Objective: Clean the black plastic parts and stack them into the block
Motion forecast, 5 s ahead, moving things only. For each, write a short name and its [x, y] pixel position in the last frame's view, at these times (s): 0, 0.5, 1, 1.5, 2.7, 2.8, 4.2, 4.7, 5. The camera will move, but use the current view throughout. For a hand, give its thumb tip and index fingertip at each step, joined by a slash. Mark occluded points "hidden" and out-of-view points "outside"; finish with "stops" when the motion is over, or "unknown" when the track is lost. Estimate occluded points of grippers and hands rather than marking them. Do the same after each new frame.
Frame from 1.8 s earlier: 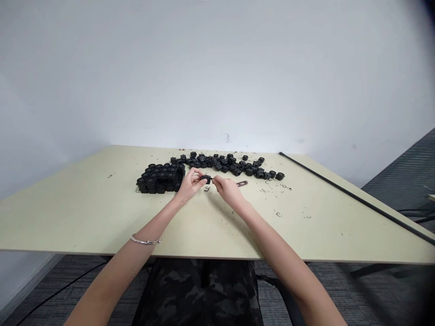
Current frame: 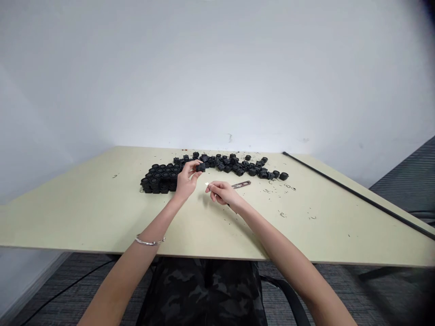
black plastic part: [200, 168] [203, 171] [204, 173] [206, 174] [209, 176] [209, 177] [210, 175] [207, 175] [179, 160]
slim metal hand tool: [216, 193] [223, 193] [224, 194] [224, 192] [217, 181] [217, 181] [219, 178] [217, 181] [212, 185]
left hand: [201, 173]/[200, 165] [204, 174]/[204, 165] [206, 177]/[204, 167] [206, 179]/[207, 170] [209, 179]/[211, 172] [209, 178]/[212, 172] [211, 180]/[211, 172] [209, 178]/[209, 170] [183, 163]/[175, 153]
right hand: [209, 183]/[208, 191] [216, 176]/[212, 182] [214, 177]/[211, 183] [214, 177]/[208, 183] [214, 180]/[212, 179] [214, 180]/[213, 177] [217, 177]/[220, 182] [215, 178]/[214, 188] [211, 181]/[210, 191]

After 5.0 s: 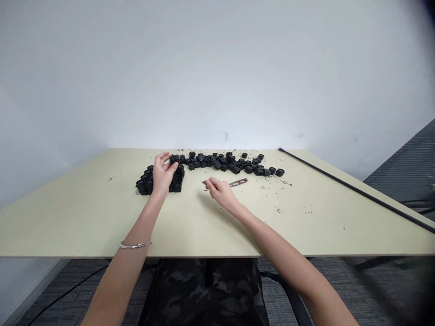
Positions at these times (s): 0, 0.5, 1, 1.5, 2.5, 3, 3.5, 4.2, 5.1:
black plastic part: [174, 160] [162, 177] hidden hidden hidden hidden hidden hidden hidden
black plastic part: hidden hidden hidden hidden hidden hidden [209, 152] [196, 182] [199, 186]
slim metal hand tool: [208, 184] [210, 185] [209, 185] [209, 186] [231, 171] [229, 171] [226, 172] [210, 180] [209, 186]
left hand: [178, 163]/[170, 153] [164, 180]/[169, 173] [160, 189]/[165, 183] [161, 187]/[165, 177] [209, 166]/[217, 161] [207, 169]/[212, 166] [210, 152]/[208, 150] [197, 178]/[195, 176] [202, 178]/[203, 179]
right hand: [207, 180]/[206, 190] [208, 184]/[210, 189] [208, 185]/[211, 190] [209, 185]/[211, 189] [231, 167]/[224, 167] [226, 170]/[223, 170] [224, 177]/[221, 170] [209, 181]/[208, 179] [209, 186]/[207, 186]

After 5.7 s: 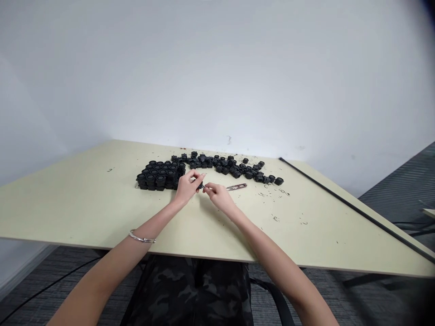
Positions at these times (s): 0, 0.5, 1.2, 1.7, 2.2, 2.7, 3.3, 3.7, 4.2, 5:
slim metal hand tool: [209, 190] [216, 202] [218, 197] [216, 201] [216, 199] [218, 190] [225, 185] [223, 190] stops
left hand: [206, 175]/[200, 181] [206, 177]/[201, 180] [200, 168]/[201, 174] [199, 170]/[198, 175] [207, 178]/[207, 176] [207, 175]/[204, 177] [205, 174]/[204, 181] [212, 180]/[206, 180] [206, 175]/[205, 184] [211, 180]/[209, 177]
right hand: [206, 189]/[203, 194] [205, 189]/[203, 192] [209, 176]/[207, 184] [209, 183]/[204, 190] [211, 179]/[204, 188] [209, 179]/[210, 177] [216, 178]/[214, 177] [211, 176]/[212, 181] [211, 188]/[206, 187] [211, 177]/[213, 181]

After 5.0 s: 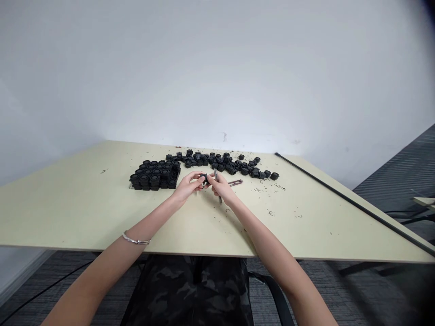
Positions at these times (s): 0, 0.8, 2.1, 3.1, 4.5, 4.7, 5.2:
black plastic part: [203, 179] [200, 181] [198, 169] [200, 170] [202, 173] stops
round black plastic insert: [207, 179] [205, 180] [216, 169] [208, 169] [208, 174] stops
slim metal hand tool: [218, 187] [223, 180] [220, 185] [222, 179] stops
left hand: [205, 177]/[204, 175] [201, 173]/[202, 180] [195, 171]/[197, 166] [196, 172]/[194, 170] [204, 178]/[202, 169] stops
right hand: [206, 175]/[208, 178] [215, 178]/[212, 178] [220, 167]/[215, 167] [211, 172]/[211, 165] [215, 169]/[211, 180] [207, 175]/[209, 172] [208, 174]/[209, 177]

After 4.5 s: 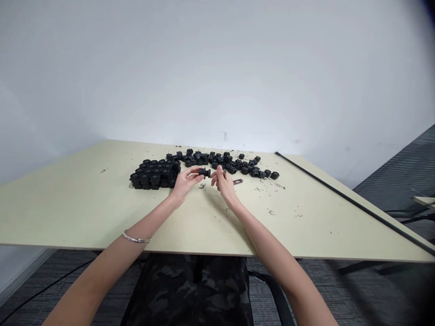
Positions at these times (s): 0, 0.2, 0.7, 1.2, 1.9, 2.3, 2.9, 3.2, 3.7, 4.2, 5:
black plastic part: [202, 172] [201, 173] [203, 174] [202, 173] [202, 173] [203, 174] [195, 172] [174, 169] [160, 174] [158, 172] hidden
left hand: [204, 177]/[202, 168] [203, 177]/[201, 169] [203, 177]/[202, 170] [203, 177]/[202, 170] [203, 177]/[202, 171] [203, 177]/[202, 172] [200, 176]/[199, 168] [179, 172]/[181, 166] [162, 180]/[167, 175] [162, 176]/[168, 170] [162, 180]/[167, 175]
right hand: [216, 168]/[212, 179] [207, 175]/[210, 172] [208, 173]/[209, 176] [207, 174]/[210, 172] [207, 175]/[209, 173] [207, 176]/[209, 173] [214, 172]/[210, 181] [215, 175]/[210, 181] [217, 177]/[212, 182] stops

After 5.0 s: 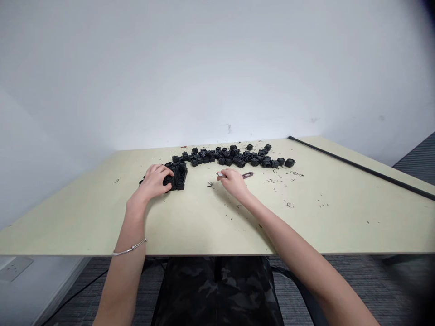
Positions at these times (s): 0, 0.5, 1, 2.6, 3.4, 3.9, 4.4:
slim metal hand tool: [224, 177] [223, 177] [223, 177] [222, 179] [241, 177] [240, 169] [231, 171]
left hand: [170, 184]/[174, 178] [163, 189]/[165, 176] [160, 189]/[163, 176] unknown
right hand: [222, 176]/[218, 181] [222, 175]/[218, 181] [221, 175]/[219, 182] [221, 178]/[219, 183] [252, 165]/[249, 153] [243, 170]/[237, 164] [225, 171]/[227, 171]

